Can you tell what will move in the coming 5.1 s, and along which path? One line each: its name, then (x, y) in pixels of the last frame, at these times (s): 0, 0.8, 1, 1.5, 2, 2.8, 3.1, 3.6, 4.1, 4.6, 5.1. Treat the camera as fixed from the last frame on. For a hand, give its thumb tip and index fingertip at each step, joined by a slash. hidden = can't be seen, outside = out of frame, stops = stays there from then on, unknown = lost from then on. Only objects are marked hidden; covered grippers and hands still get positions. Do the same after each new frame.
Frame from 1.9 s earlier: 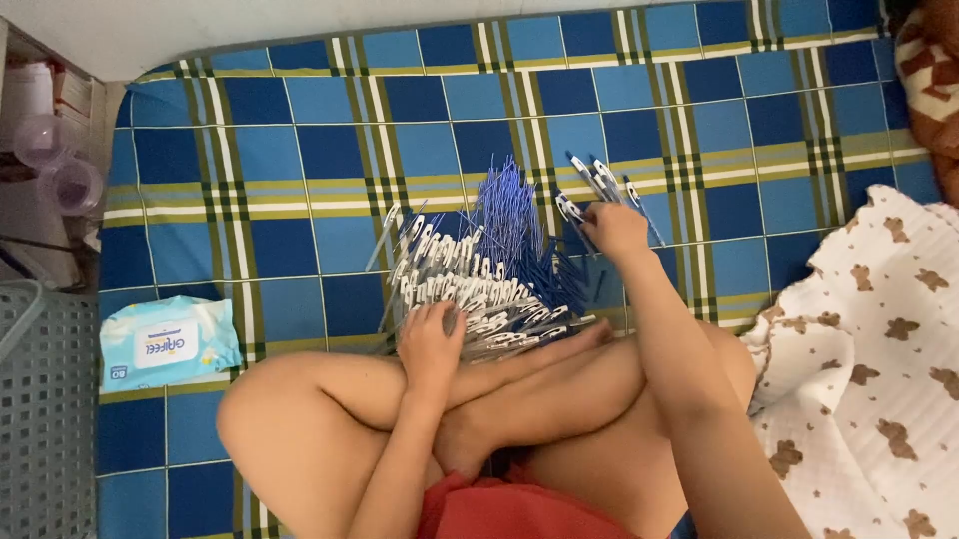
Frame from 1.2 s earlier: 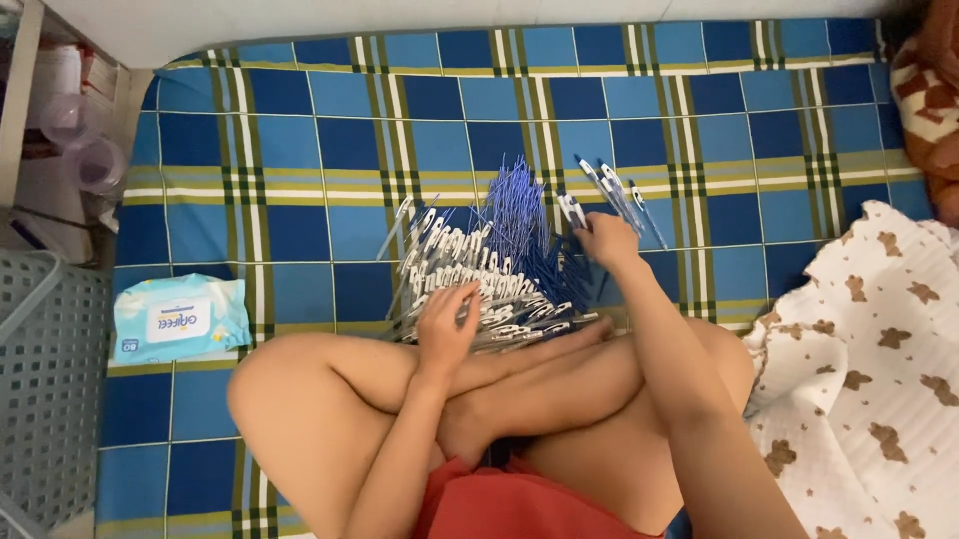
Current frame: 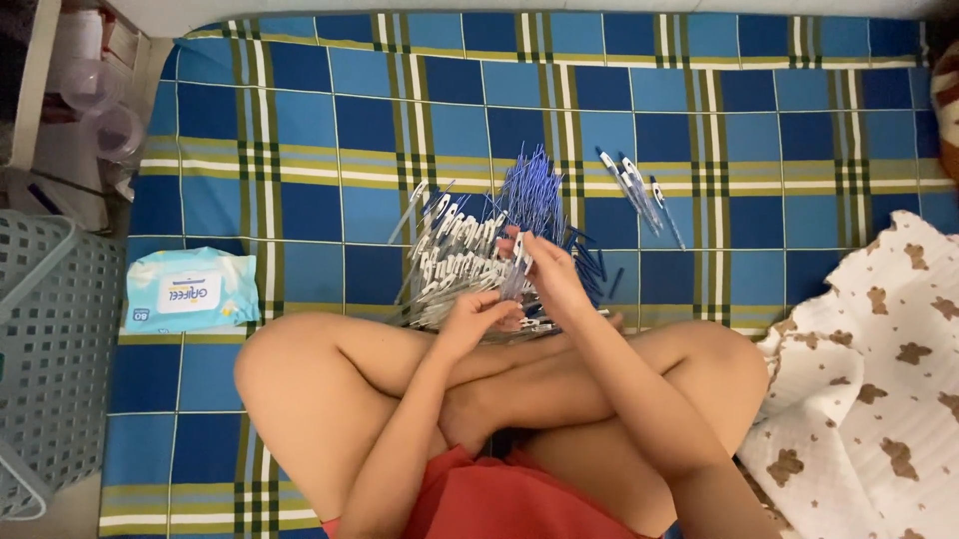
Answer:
bunch of clear pens with white clips: (517, 269) (530, 276) (529, 275) (537, 285) (528, 258) (539, 242) (493, 280) hidden hidden hidden hidden
bunch of clear pens with white clips: (638, 192) (638, 192) (638, 192) (638, 192) (638, 192) (638, 192) (641, 185) (637, 193) (478, 259) (472, 264) (458, 261)
bunch of blue pen inserts: hidden (554, 235) (547, 239) (641, 199) (578, 247) (591, 229) hidden hidden hidden hidden hidden
left hand: (519, 303)/(523, 303) (523, 307)/(528, 309) (522, 306)/(527, 307) (525, 315)/(529, 317) (529, 288)/(528, 298) (548, 259)/(557, 263) (504, 306)/(497, 303) (456, 311)/(449, 301) (474, 269)/(469, 256) (476, 273)/(478, 277) (469, 263)/(468, 264)
right hand: (522, 232)/(508, 229) (579, 216)/(559, 213) (534, 232)/(540, 229) (634, 176)/(622, 182) (570, 250)/(580, 254) (585, 232)/(596, 223) (633, 209)/(648, 203) (631, 214)/(644, 220) (477, 281)/(483, 289) (470, 287)/(473, 282) (458, 293)/(466, 307)

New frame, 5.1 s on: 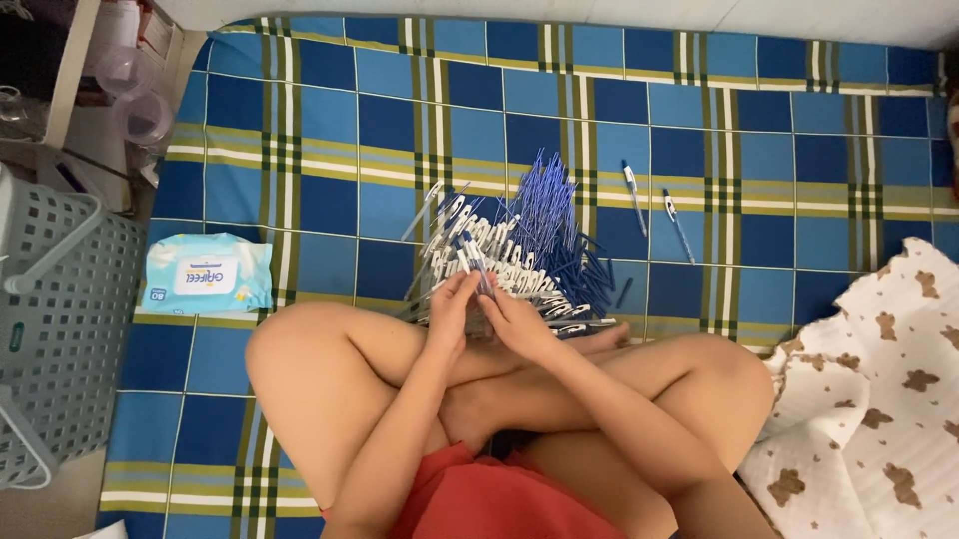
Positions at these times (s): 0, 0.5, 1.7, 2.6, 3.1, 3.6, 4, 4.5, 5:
bunch of clear pens with white clips: (477, 266) (490, 278) (510, 291) (508, 287) (547, 244) (558, 246) (500, 281) hidden hidden
clear pen with white clip: (677, 225) (677, 225) (677, 225) (677, 225) (677, 225) (660, 211) (630, 197) (548, 212) (490, 258)
clear pen with white clip: (634, 196) (634, 196) (634, 196) (634, 196) (634, 196) (634, 196) (629, 190) (553, 210) (496, 258)
bunch of blue pen inserts: hidden hidden (534, 261) (557, 262) (603, 251) hidden hidden hidden hidden
left hand: (484, 269)/(484, 271) (491, 281)/(489, 283) (518, 301)/(518, 296) (517, 293)/(516, 295) (550, 231)/(550, 241) (555, 237)/(558, 247) (499, 294)/(495, 287) (492, 272)/(484, 253) (500, 257)/(499, 256)
right hand: (473, 298)/(479, 313) (492, 311)/(496, 304) (516, 260)/(514, 258) (543, 266)/(554, 270) (610, 246)/(622, 240) (657, 226)/(663, 226) (625, 217)/(637, 218) (557, 244)/(555, 241) (502, 279)/(494, 278)

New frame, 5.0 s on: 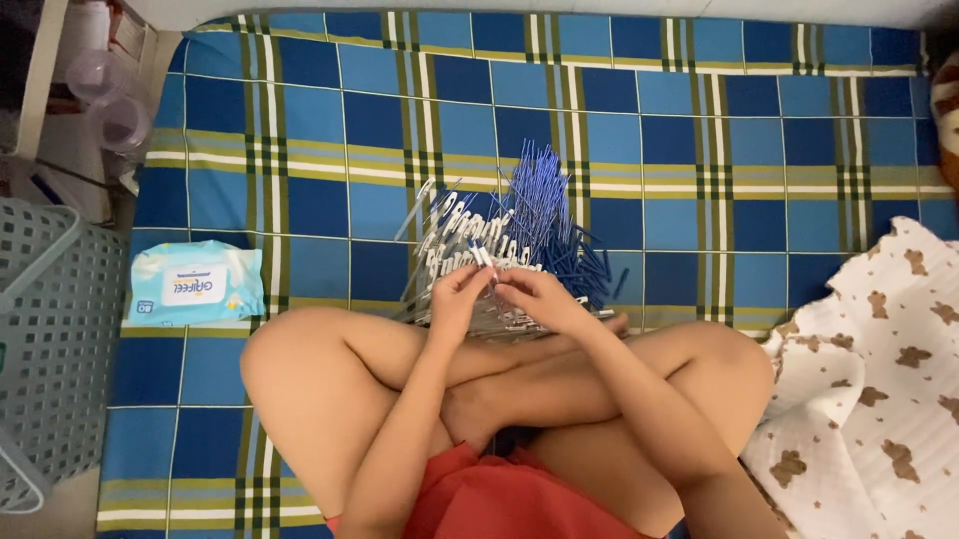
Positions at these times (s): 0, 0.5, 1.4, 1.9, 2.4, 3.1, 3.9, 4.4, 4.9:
clear pen with white clip: (487, 269) (492, 277) (514, 291) (521, 292) (522, 290) (517, 288) (531, 240) (493, 277) hidden
clear pen with white clip: (493, 268) (500, 277) (522, 291) (529, 292) (529, 291) (527, 288) (545, 239) (504, 277) hidden
bunch of blue pen inserts: hidden hidden (537, 252) (558, 242) (573, 238) (592, 228) (644, 203) (586, 238) (584, 234)
left hand: (497, 266)/(495, 264) (506, 275)/(505, 272) (528, 302)/(526, 299) (527, 304)/(525, 295) (529, 305)/(526, 294) (527, 298)/(521, 290) (538, 222)/(537, 235) (498, 283)/(487, 277) (480, 281)/(481, 260)
right hand: (499, 287)/(491, 286) (511, 266)/(506, 259) (539, 233)/(534, 232) (575, 221)/(559, 215) (596, 217)/(577, 211) (612, 206)/(594, 201) (666, 184)/(649, 178) (579, 246)/(582, 245) (573, 262)/(579, 259)

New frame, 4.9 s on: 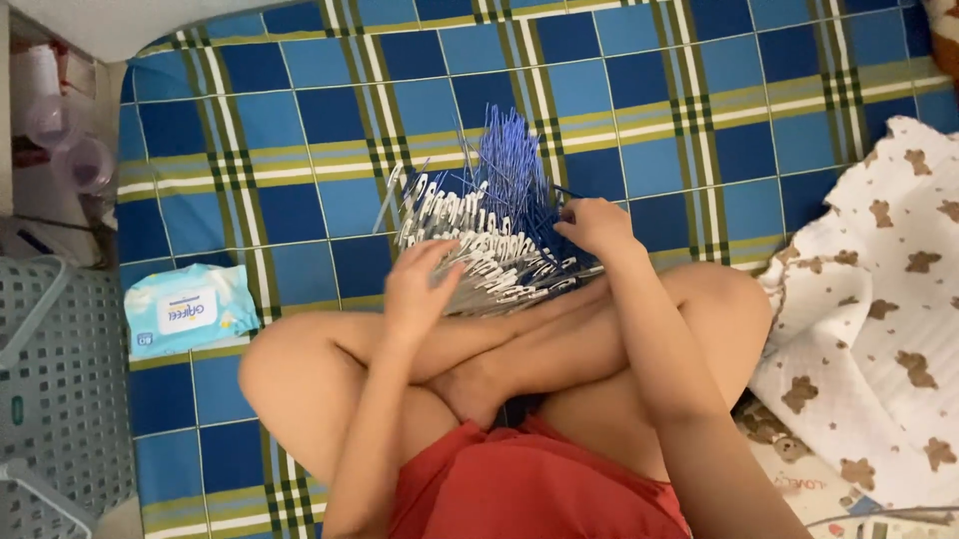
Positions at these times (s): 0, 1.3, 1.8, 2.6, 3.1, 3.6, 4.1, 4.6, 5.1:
clear pen with white clip: hidden hidden hidden hidden hidden (452, 270) (462, 276) (471, 276) (476, 276)
thin blue ink refill: hidden hidden hidden hidden hidden hidden (498, 202) (495, 228) (505, 242)
left hand: (460, 264)/(458, 243) (384, 302)/(383, 304) (437, 244)/(434, 228) (406, 257)/(400, 244) (429, 232)/(422, 226) (464, 272)/(460, 263) (477, 279)/(464, 272) (482, 277)/(472, 266) (487, 280)/(490, 258)
right hand: (558, 227)/(565, 223) (484, 272)/(490, 267) (488, 258)/(491, 248) (489, 255)/(493, 247) (497, 223)/(493, 214) (541, 171)/(539, 172) (502, 198)/(488, 184) (499, 212)/(509, 164) (504, 246)/(520, 178)

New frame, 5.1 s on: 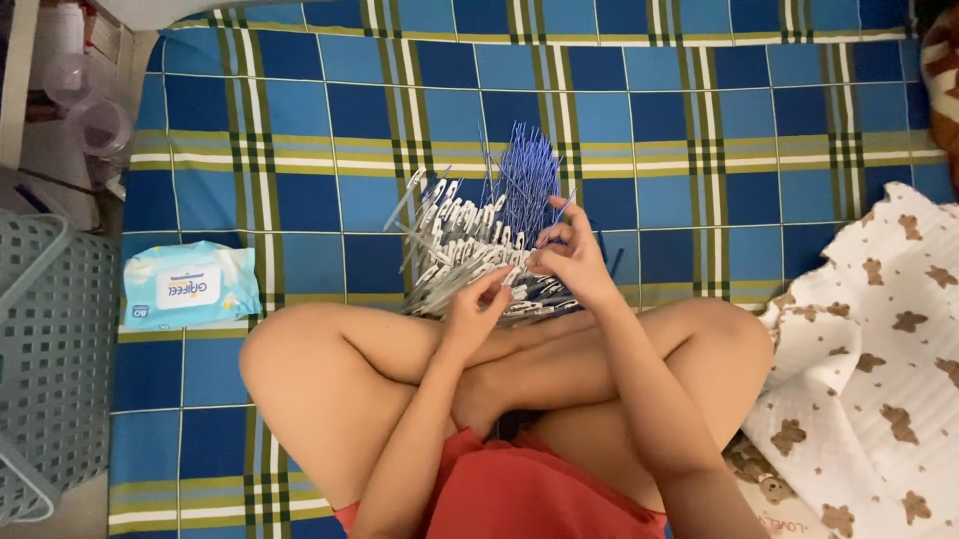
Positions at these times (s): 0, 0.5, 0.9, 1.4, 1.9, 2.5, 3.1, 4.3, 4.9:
clear pen with white clip: (499, 284) (497, 281) (489, 281) (490, 279) (489, 279) (488, 274) (485, 274) (495, 269) (557, 252)
thin blue ink refill: (532, 255) (523, 254) (537, 243) (509, 262) hidden hidden hidden hidden hidden
dark blue pen plunger: hidden hidden hidden hidden hidden hidden (576, 204) (504, 244) hidden
left hand: (509, 289)/(514, 268) (498, 285)/(506, 266) (500, 279)/(499, 274) (502, 282)/(498, 276) (502, 281)/(500, 268) (489, 274)/(492, 262) (498, 277)/(495, 251) (502, 281)/(501, 258) (494, 278)/(495, 255)
right hand: (531, 258)/(554, 194) (518, 257)/(534, 214) (507, 267)/(507, 255) (506, 257)/(537, 197) (526, 239)/(564, 185) (499, 270)/(488, 238) (575, 207)/(575, 203) (508, 240)/(502, 232) (592, 190)/(582, 158)

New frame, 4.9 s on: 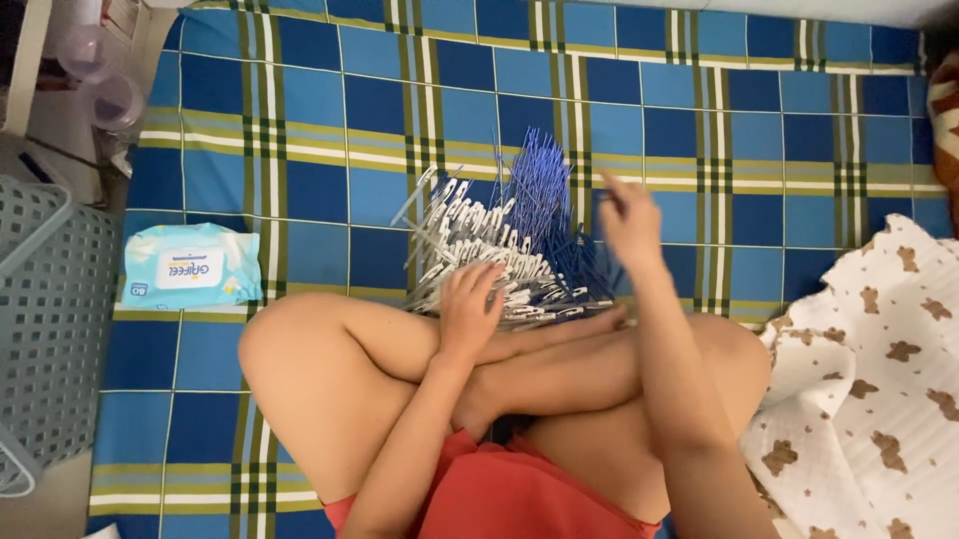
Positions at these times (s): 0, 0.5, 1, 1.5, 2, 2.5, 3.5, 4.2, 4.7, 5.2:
clear pen with white clip: (572, 264) (630, 251) stops
clear pen barrel with white clip: hidden hidden (486, 274) (500, 285) (500, 281) (496, 274) (497, 279) (500, 276) (503, 277) (508, 279)
thin blue ink refill: hidden hidden (555, 222) (538, 230) (535, 237) (512, 253) hidden hidden hidden hidden
dark blue pen plunger: hidden hidden hidden hidden hidden hidden (548, 259) (527, 250) stops
right hand: (606, 204)/(598, 172) (563, 214)/(567, 208) (555, 215)/(555, 219) (542, 216)/(537, 218) (546, 219)/(540, 228) (509, 263)/(508, 256) (550, 273)/(543, 254) (530, 251)/(517, 245) (524, 261)/(521, 251) (526, 261)/(521, 244)

